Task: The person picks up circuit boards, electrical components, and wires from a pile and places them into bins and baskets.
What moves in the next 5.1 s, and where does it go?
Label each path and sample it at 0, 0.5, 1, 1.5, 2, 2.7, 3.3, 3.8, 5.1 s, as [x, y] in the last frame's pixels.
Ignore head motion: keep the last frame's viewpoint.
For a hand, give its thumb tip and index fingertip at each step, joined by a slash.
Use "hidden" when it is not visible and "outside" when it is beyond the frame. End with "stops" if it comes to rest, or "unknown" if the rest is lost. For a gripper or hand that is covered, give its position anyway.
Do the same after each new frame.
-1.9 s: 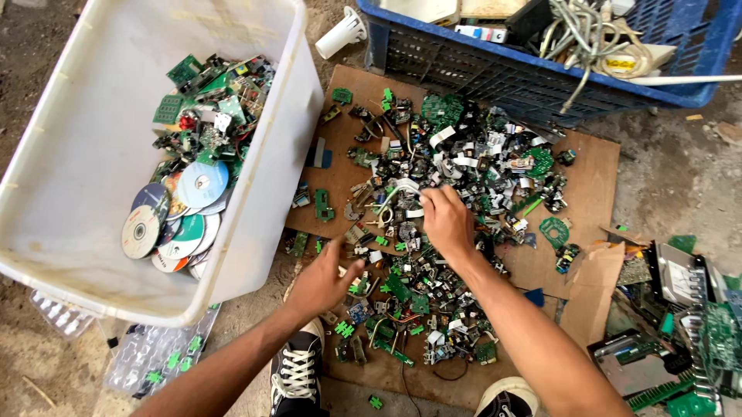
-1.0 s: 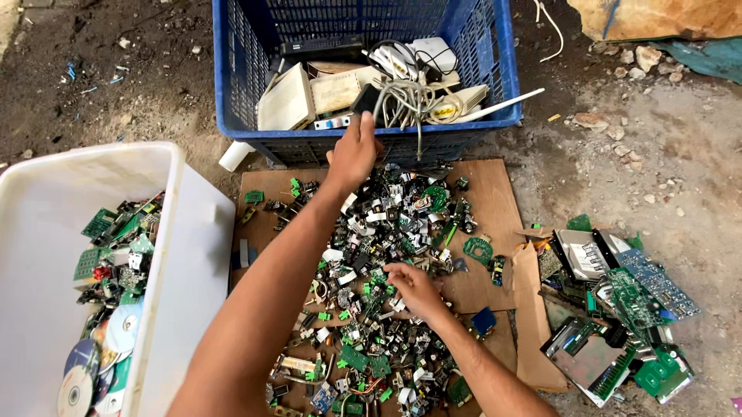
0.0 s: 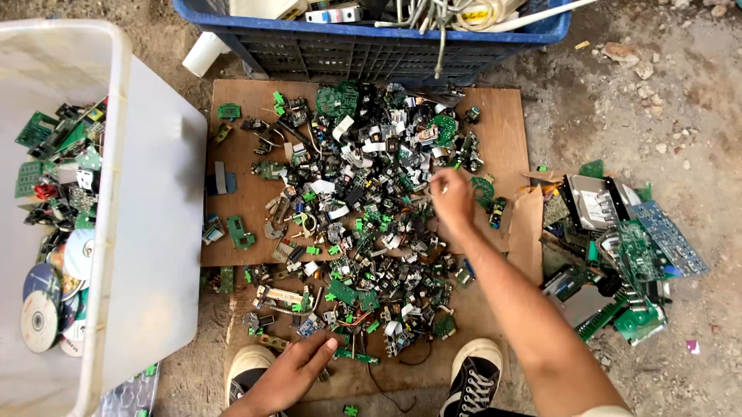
round green circuit board: [443, 129] [438, 126] [407, 192] [323, 300] [83, 119] [37, 131] stops
small metallic circuit module: hidden hidden hidden hidden hidden hidden [433, 143] [436, 148] [11, 188]
left hand: [335, 342]/[343, 353] [318, 342]/[330, 350] [319, 334]/[325, 321] [270, 321]/[285, 323] outside/[12, 169] [238, 312]/[246, 304] [290, 342]/[295, 342] [290, 338]/[296, 338] [15, 201]/[52, 223]
right hand: [435, 181]/[432, 177] [444, 133]/[449, 126] [417, 192]/[417, 185] [324, 287]/[313, 268] [335, 285]/[325, 279] [379, 244]/[377, 246] [421, 150]/[440, 131] [425, 159]/[430, 152] [346, 259]/[335, 248]

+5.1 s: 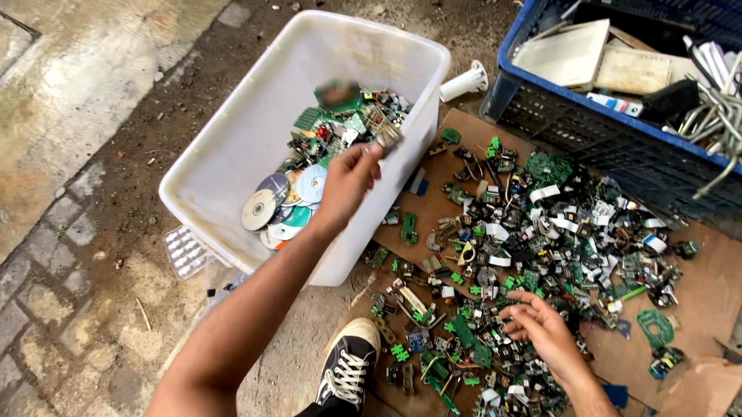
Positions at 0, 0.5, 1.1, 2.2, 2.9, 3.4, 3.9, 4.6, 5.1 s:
small metallic circuit module: [388, 139] [384, 121] hidden hidden hidden hidden hidden hidden hidden
square green circuit board: hidden hidden [651, 286] [466, 319] [362, 89] hidden hidden hidden hidden
small black and silver component: hidden hidden hidden hidden hidden hidden hidden [547, 324] [476, 321]
left hand: [379, 146]/[380, 169] [391, 163]/[399, 153] [453, 326]/[455, 320] [466, 334]/[452, 343] [362, 95]/[373, 120] [428, 280]/[432, 288] [451, 357]/[452, 366] [455, 362]/[454, 370] [465, 339]/[462, 328]
right hand: [516, 312]/[507, 296] [526, 308]/[517, 296] [634, 285]/[665, 272] [480, 330]/[470, 302] [488, 313]/[474, 298] [496, 322]/[491, 313] [572, 319]/[585, 314] [545, 324]/[556, 319] [485, 324]/[487, 319]

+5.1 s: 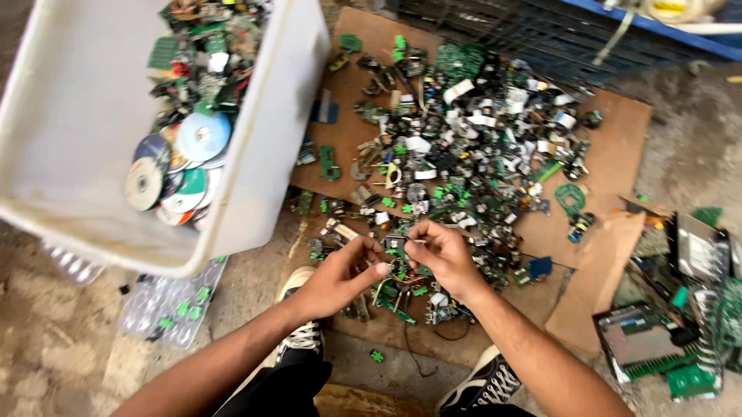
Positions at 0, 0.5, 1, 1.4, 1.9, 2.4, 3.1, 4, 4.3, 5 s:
small black and silver component: [397, 246] [377, 242] [168, 27] hidden hidden hidden hidden hidden hidden hidden
small green board with red part: hidden hidden hidden hidden hidden [435, 263] [373, 257] [189, 43] hidden hidden
left hand: [385, 269]/[383, 257] [355, 249]/[356, 247] [148, 17]/[185, 33] [214, 105]/[221, 88] [348, 234]/[356, 219] [357, 246]/[366, 228] [372, 274]/[359, 282] [189, 37]/[180, 34] [269, 143]/[271, 121] [324, 280]/[330, 274]
right hand: [407, 245]/[410, 240] [404, 240]/[384, 238] [406, 255]/[396, 254] [400, 272]/[397, 272] [452, 268]/[452, 260] [434, 267]/[434, 262] [390, 263]/[382, 261] [400, 276]/[394, 270] [384, 259]/[385, 253] [313, 175]/[312, 158]

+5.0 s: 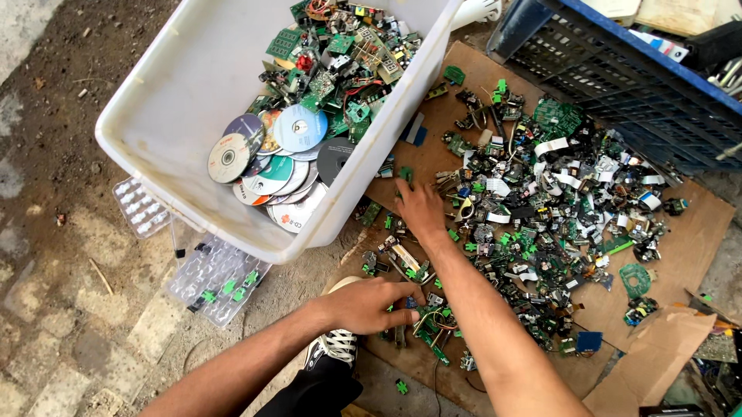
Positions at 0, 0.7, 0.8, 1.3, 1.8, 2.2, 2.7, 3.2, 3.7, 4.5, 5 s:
notched green circuit board: [405, 180] [442, 273] [443, 275] [390, 48] hidden hidden hidden hidden hidden hidden hidden
olive circuit board with connectors: [370, 213] [370, 213] [370, 213] [370, 213] [370, 213] [385, 227] [407, 248] [435, 273] [444, 271] hidden hidden
left hand: [419, 313]/[417, 306] [429, 276]/[424, 281] [424, 274]/[413, 287] [359, 36]/[370, 69] [324, 114]/[340, 122] [334, 197]/[345, 199] [346, 209]/[353, 200] [399, 261]/[401, 234] [445, 293]/[454, 258] outside [443, 249]/[450, 244]
right hand: [396, 196]/[400, 180] [465, 280]/[447, 262] [474, 283]/[444, 260] [434, 277]/[413, 272] [406, 272]/[397, 265] [360, 232]/[368, 213] [363, 227]/[371, 213] [468, 276]/[428, 305] [467, 283]/[455, 262] [477, 280]/[460, 267] [491, 275]/[478, 267]

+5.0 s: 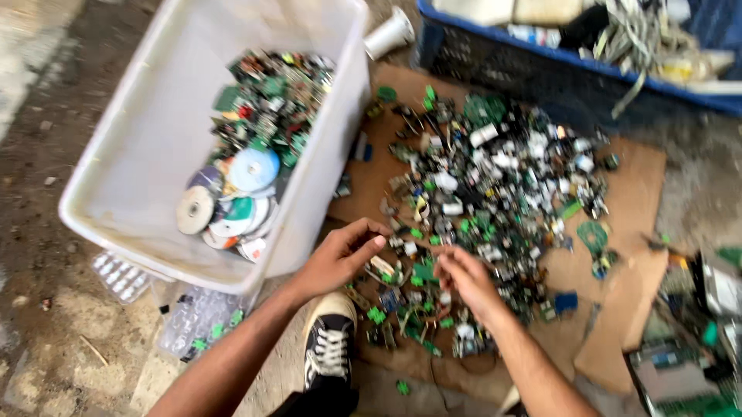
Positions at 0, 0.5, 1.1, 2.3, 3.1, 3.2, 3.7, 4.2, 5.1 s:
black connector on small board: hidden hidden [412, 320] [296, 130] hidden hidden hidden hidden hidden
curved yellowish cable piece: hidden hidden hidden hidden [410, 288] [417, 290] [441, 268] [644, 72] hidden
left hand: [381, 241]/[389, 237] [403, 270]/[409, 268] [403, 279]/[406, 277] [313, 130]/[314, 127] [322, 146]/[321, 142] [373, 202]/[369, 185] [424, 264]/[422, 274] [607, 61]/[597, 93] [487, 265]/[486, 282]
right hand: [445, 258]/[434, 253] [431, 314]/[427, 290] [417, 330]/[417, 309] [411, 314]/[418, 299] [422, 297]/[416, 283] [428, 286]/[420, 274] [458, 261]/[444, 246] [464, 258]/[454, 251] [515, 249]/[503, 239]

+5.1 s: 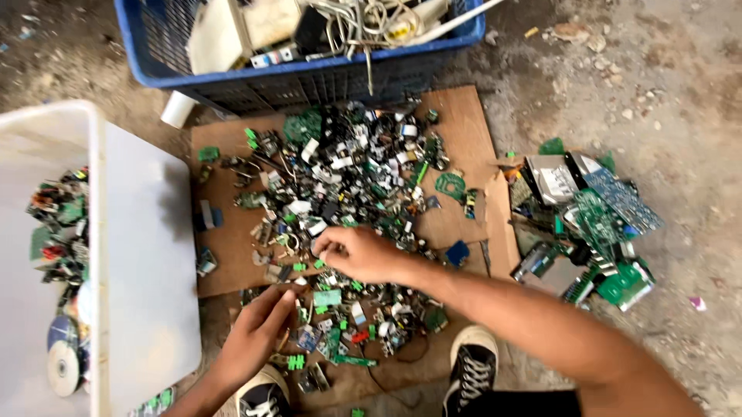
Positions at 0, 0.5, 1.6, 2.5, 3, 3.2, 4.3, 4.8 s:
component with orange ribbon cable: hidden [443, 239] [356, 294] outside hidden hidden hidden hidden
narrow green circuit board: hidden hidden hidden hidden hidden hidden [373, 245] [308, 328]
left hand: [292, 292]/[311, 302] [321, 331]/[335, 325] [332, 339]/[332, 302] outside [97, 301]/[126, 286] [214, 322]/[232, 310] [270, 335]/[285, 333] [317, 355]/[323, 350]
right hand: [324, 258]/[314, 253] [439, 245]/[437, 237] [368, 283]/[356, 302] [401, 255]/[401, 256] [407, 261]/[408, 256] [408, 252]/[410, 243] [370, 250]/[377, 247] [324, 344]/[330, 344]

